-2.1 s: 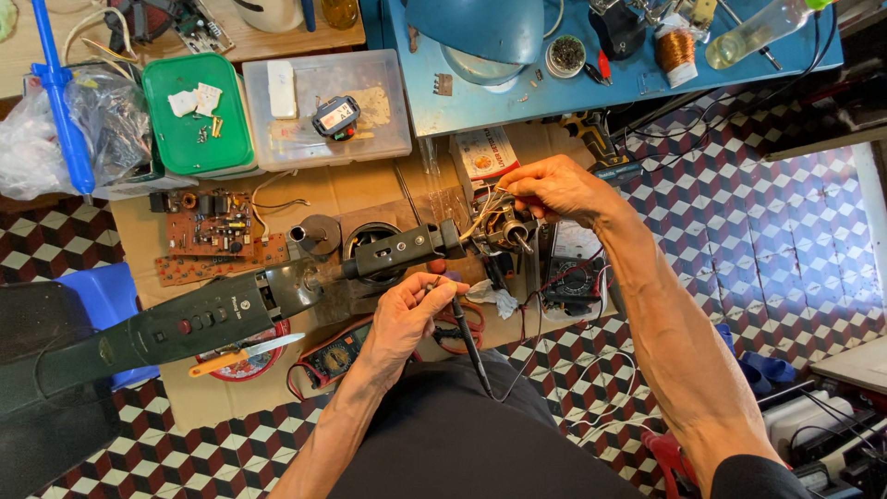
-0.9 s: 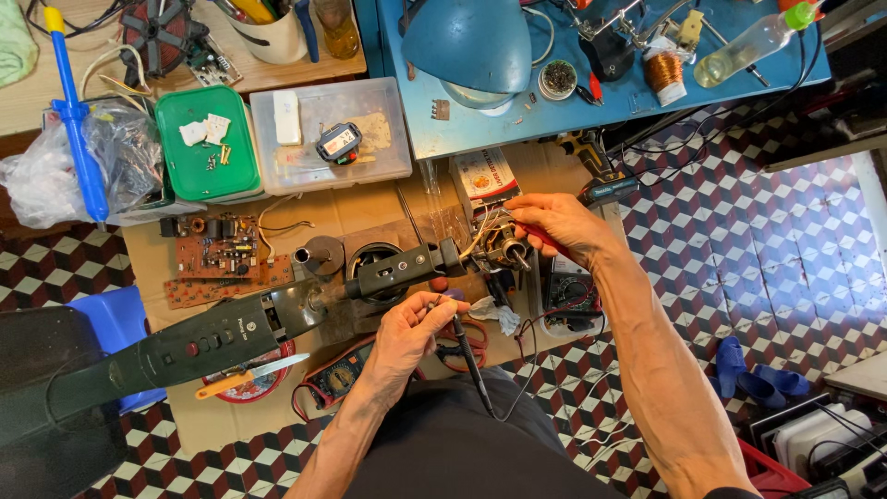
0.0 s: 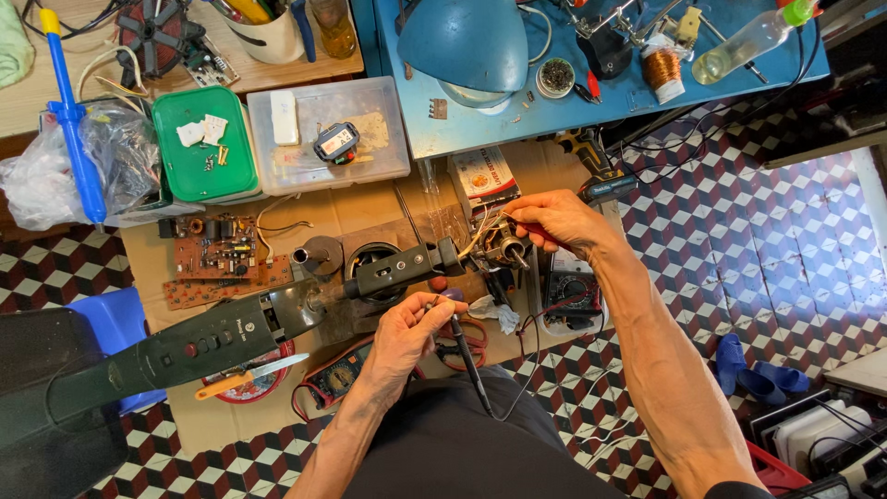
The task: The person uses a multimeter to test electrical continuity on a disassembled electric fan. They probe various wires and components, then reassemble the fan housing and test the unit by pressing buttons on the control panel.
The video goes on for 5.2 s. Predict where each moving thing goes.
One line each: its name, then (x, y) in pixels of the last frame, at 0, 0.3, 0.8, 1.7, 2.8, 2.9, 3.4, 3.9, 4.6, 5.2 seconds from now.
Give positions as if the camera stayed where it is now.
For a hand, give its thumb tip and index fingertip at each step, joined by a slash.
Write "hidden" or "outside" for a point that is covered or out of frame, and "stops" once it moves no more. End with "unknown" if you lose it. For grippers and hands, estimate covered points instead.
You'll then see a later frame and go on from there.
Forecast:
black multimeter probe: (468, 358) (467, 358) (467, 358) (470, 361) (473, 372) (472, 373) (471, 370) (473, 370) (476, 375) (477, 377)
red multimeter probe: (535, 230) (535, 231) (536, 231) (539, 223) (510, 202) (509, 203) (533, 234) (536, 234) (544, 242) (547, 245)
black two-pin power plug: (424, 309) (423, 310) (421, 310) (422, 314) (425, 323) (425, 323) (421, 325) (426, 324) (429, 328) (431, 331)
left hand: (447, 307)/(456, 308) (446, 307)/(456, 307) (444, 306)/(453, 305) (445, 309)/(455, 310) (445, 318)/(456, 319) (445, 319)/(457, 321) (442, 320)/(455, 322) (447, 321)/(459, 322) (451, 323)/(463, 326) (450, 326)/(462, 329)
right hand: (520, 214)/(505, 211) (519, 214)/(504, 212) (518, 213)/(503, 210) (521, 209)/(509, 207) (517, 220)/(503, 218) (517, 221)/(503, 218) (512, 220)/(501, 217) (513, 224)/(500, 223) (524, 229)/(509, 228) (529, 232)/(515, 230)

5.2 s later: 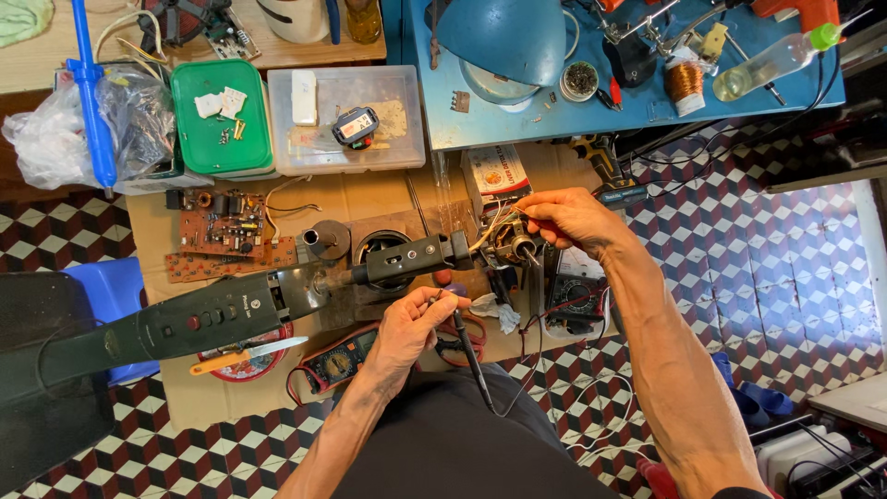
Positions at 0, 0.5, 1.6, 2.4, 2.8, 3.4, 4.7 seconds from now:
dark green pedestal fan body: (193, 323) (193, 323) (193, 323) (193, 323) (237, 362) (255, 359) (271, 361)
black multimeter probe: (471, 353) (477, 354) (655, 351) (629, 235) (629, 235) (629, 235) hidden
red multimeter probe: (549, 226) hidden (650, 373) (636, 201) stops
black two-pin power plug: (428, 304) (427, 325) hidden hidden hidden (228, 454) (228, 454)
left hand: (448, 300)/(459, 304) (445, 315)/(455, 314) (386, 377)/(406, 372) (218, 455)/(203, 444) (262, 427)/(200, 379) (256, 404)/(237, 345) (233, 413)/(192, 351)
right hand: (533, 211)/(518, 208) (546, 295)/(547, 270) (662, 340)/(657, 347) (653, 339)/(663, 330) (362, 471)/(366, 438) (304, 403)/(313, 373) (321, 370)/(330, 359)

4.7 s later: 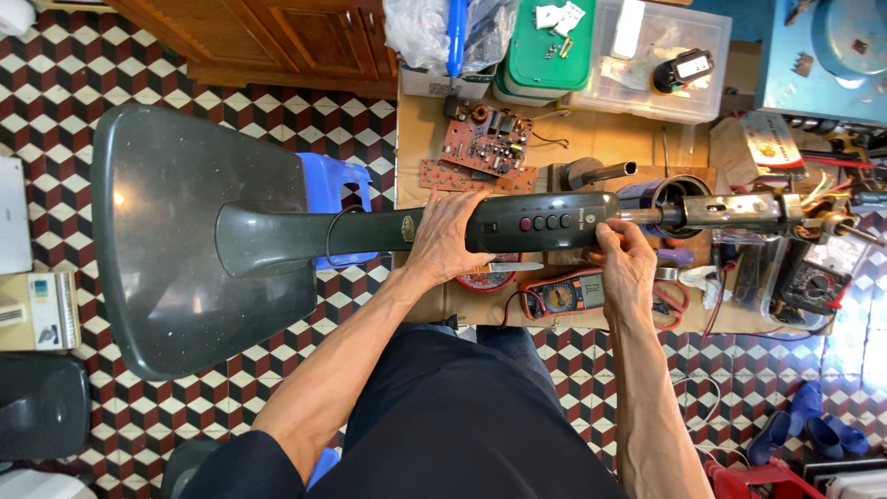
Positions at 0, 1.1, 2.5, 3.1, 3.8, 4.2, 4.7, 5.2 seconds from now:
dark green pedestal fan body: (525, 223) (513, 216) (522, 214) (521, 208) (518, 204) (508, 197) (513, 196) (540, 200)
left hand: (493, 260)/(484, 190) (535, 251)/(530, 178) (522, 242)/(531, 185) (488, 243)/(496, 175) (488, 210)/(485, 182) (475, 205)/(468, 176) (479, 209)/(466, 182) (512, 195)/(482, 162)
right hand: (602, 224)/(599, 222) (555, 205)/(596, 207) (565, 209)/(603, 218) (592, 201)/(604, 208) (599, 203)/(603, 201) (579, 198)/(583, 187) (596, 215)/(604, 195) (754, 277)/(756, 277)

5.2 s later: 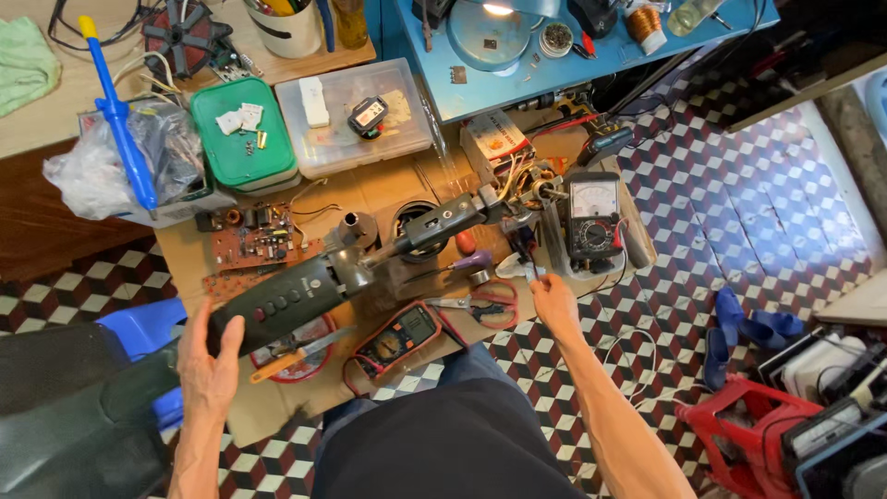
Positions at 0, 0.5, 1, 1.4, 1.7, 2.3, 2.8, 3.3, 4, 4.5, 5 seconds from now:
dark green pedestal fan body: (258, 315) (242, 299) stops
black multimeter probe: hidden hidden hidden (517, 128) (517, 128) hidden hidden (604, 259) (418, 425) (404, 419) (448, 346)
red multimeter probe: (571, 123) (571, 123) (571, 123) (571, 123) (571, 123) (542, 156) (544, 255) (622, 299) (449, 413) (444, 408) (480, 340)
black two-pin power plug: (295, 419) (295, 419) (295, 419) (295, 419) (295, 419) (295, 419) (295, 419) (295, 419) (295, 419) (223, 435) (378, 363)
left hand: (235, 318)/(202, 296) (292, 333)/(226, 326) (285, 351)/(216, 328) (275, 330)/(213, 309) (280, 334)/(220, 310) (534, 229)/(543, 243) (532, 373)/(544, 361) (488, 455)/(487, 437) (331, 426)/(328, 407) (245, 427)/(227, 420) (384, 371)/(385, 336)
right hand: (530, 283)/(538, 279) (515, 303)/(527, 301) (526, 308)/(522, 305) (543, 253)/(538, 252) (553, 236)/(546, 234) (540, 287)/(526, 295) (562, 235)/(532, 247) (630, 281)/(612, 291) (431, 431)/(428, 434) (419, 426)/(420, 428) (451, 358)/(444, 353)

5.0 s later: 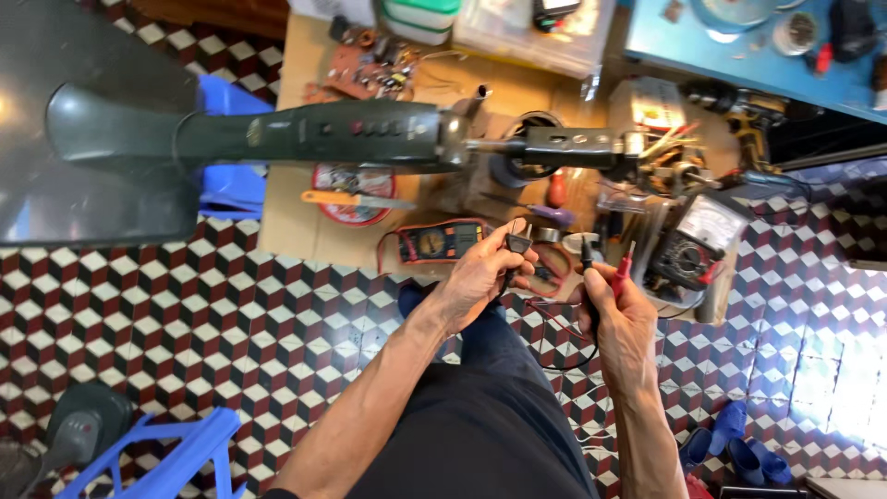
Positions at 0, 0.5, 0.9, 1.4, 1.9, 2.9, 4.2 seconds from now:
black multimeter probe: (588, 263) (623, 232) (613, 220) (622, 216) (620, 212) (628, 239) (627, 249)
red multimeter probe: (621, 274) (662, 242) (648, 228) (664, 229) (662, 225) (820, 117) (736, 120)
black two-pin power plug: (517, 243) (604, 208) (607, 199) (623, 191) (620, 191) (612, 180) (591, 189)
left hand: (519, 253)/(529, 222) (601, 220)/(611, 199) (605, 202)/(607, 193) (630, 197)/(626, 190) (627, 183)/(627, 189) (615, 177)/(612, 185) (618, 185)/(614, 193)
right hand: (597, 275)/(584, 267) (644, 239)/(632, 227) (627, 228)/(611, 220) (644, 228)/(626, 213) (641, 227)/(623, 210) (861, 88)/(831, 86) (776, 136)/(755, 130)

